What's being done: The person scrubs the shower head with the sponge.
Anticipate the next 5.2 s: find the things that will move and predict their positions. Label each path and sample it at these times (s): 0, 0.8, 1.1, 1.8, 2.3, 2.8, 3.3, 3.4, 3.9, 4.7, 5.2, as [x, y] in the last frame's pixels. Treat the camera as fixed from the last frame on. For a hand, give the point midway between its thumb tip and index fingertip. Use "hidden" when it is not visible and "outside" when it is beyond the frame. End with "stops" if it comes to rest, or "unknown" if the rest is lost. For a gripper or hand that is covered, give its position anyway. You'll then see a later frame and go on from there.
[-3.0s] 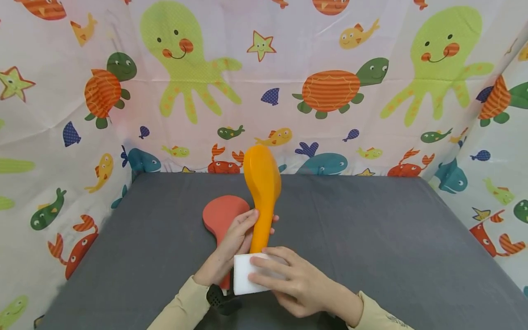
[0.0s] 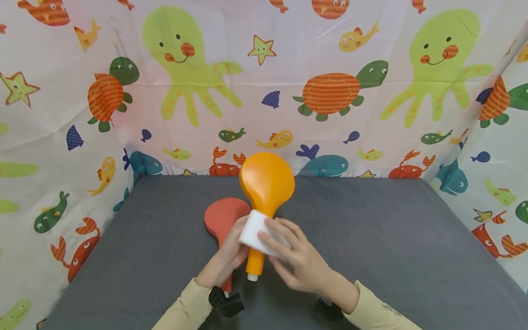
orange shower head: [266, 203] [262, 203] [267, 197] [266, 201] [257, 199] [256, 197] [260, 198] [264, 200] [253, 195] [255, 198] [267, 205]
white sponge: [261, 233] [266, 246] [270, 228] [260, 250] [267, 236] [274, 214] [274, 235] [280, 222] [271, 255] [267, 254] [275, 237]
left hand: [266, 216] [267, 211] [269, 214] [268, 214] [261, 209] [265, 208] [264, 207] [268, 210] [259, 205] [261, 207] [273, 217]
right hand: [268, 246] [273, 255] [274, 240] [268, 258] [270, 247] [271, 228] [275, 233] [281, 222] [272, 252] [269, 259] [275, 247]

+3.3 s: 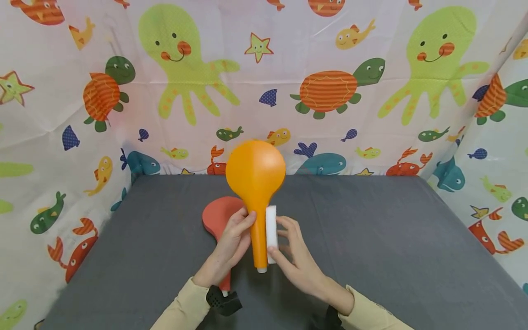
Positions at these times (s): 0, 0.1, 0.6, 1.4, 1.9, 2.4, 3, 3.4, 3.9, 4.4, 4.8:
orange shower head: [257, 197] [262, 199] [250, 192] [254, 196] [269, 204] [292, 221] [292, 228] [290, 228] [289, 230] [280, 233] [280, 233]
white sponge: [271, 234] [278, 221] [269, 254] [265, 253] [273, 235] [284, 273] [311, 256] [310, 258] stops
left hand: [262, 206] [265, 209] [257, 204] [259, 206] [271, 216] [284, 223] [286, 227] [287, 231] [284, 233] [231, 220] [221, 244]
right hand: [273, 231] [279, 221] [270, 251] [267, 258] [273, 246] [285, 279] [309, 259] [306, 263] [306, 260] [310, 253] [304, 259]

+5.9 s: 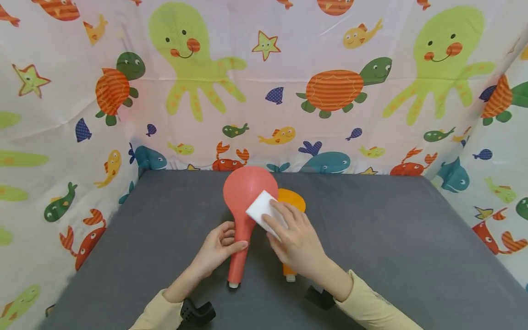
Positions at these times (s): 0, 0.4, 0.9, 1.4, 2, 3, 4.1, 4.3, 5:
coral red shower head: [244, 218] [255, 221] [251, 234] [254, 221] [260, 219] [257, 194] [256, 214] [253, 214] [246, 217]
white sponge: [266, 213] [251, 188] [239, 195] [261, 173] [278, 166] [234, 209] [283, 165] [262, 187] [253, 200]
left hand: [248, 234] [258, 237] [258, 238] [256, 239] [257, 239] [254, 233] [255, 236] [254, 234] [251, 230]
right hand: [269, 226] [256, 202] [247, 208] [259, 187] [271, 177] [246, 219] [280, 181] [266, 203] [263, 213]

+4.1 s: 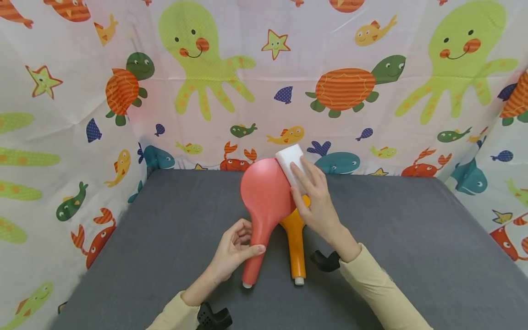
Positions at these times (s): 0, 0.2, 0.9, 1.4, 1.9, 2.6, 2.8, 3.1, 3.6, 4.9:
coral red shower head: [264, 215] [262, 215] [254, 218] [258, 209] [261, 207] [274, 206] [269, 206] [271, 218] [270, 205] [274, 200]
white sponge: [293, 166] [271, 189] [262, 202] [285, 176] [297, 169] [295, 151] [267, 171] [264, 193] [281, 186] [301, 165]
left hand: [263, 238] [262, 236] [260, 231] [260, 230] [263, 227] [274, 227] [276, 223] [277, 216] stops
right hand: [290, 182] [275, 205] [272, 215] [284, 196] [293, 183] [290, 165] [274, 188] [273, 205] [289, 198] [301, 181]

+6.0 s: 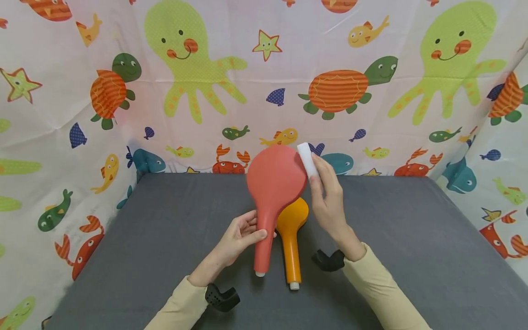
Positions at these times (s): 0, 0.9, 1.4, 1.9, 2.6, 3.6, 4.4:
coral red shower head: [270, 204] [277, 205] [275, 204] [275, 204] [276, 204] [270, 211] [266, 216]
white sponge: [307, 161] [314, 160] [318, 163] [325, 167] [323, 163] [303, 167] [272, 192]
right hand: [310, 168] [322, 164] [324, 168] [331, 167] [328, 164] [305, 176] [274, 207]

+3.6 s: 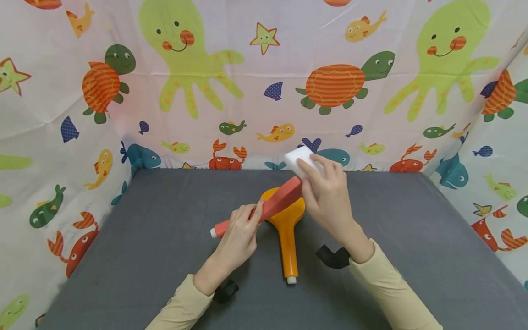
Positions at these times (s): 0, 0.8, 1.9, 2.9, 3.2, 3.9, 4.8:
coral red shower head: [267, 207] [264, 212] [272, 207] [274, 187] [262, 207] [267, 208] [271, 207]
white sponge: [301, 162] [270, 188] [306, 159] [265, 205] [288, 168] [281, 165] [295, 168]
right hand: [303, 172] [272, 202] [299, 172] [271, 218] [283, 188] [282, 179] [295, 179]

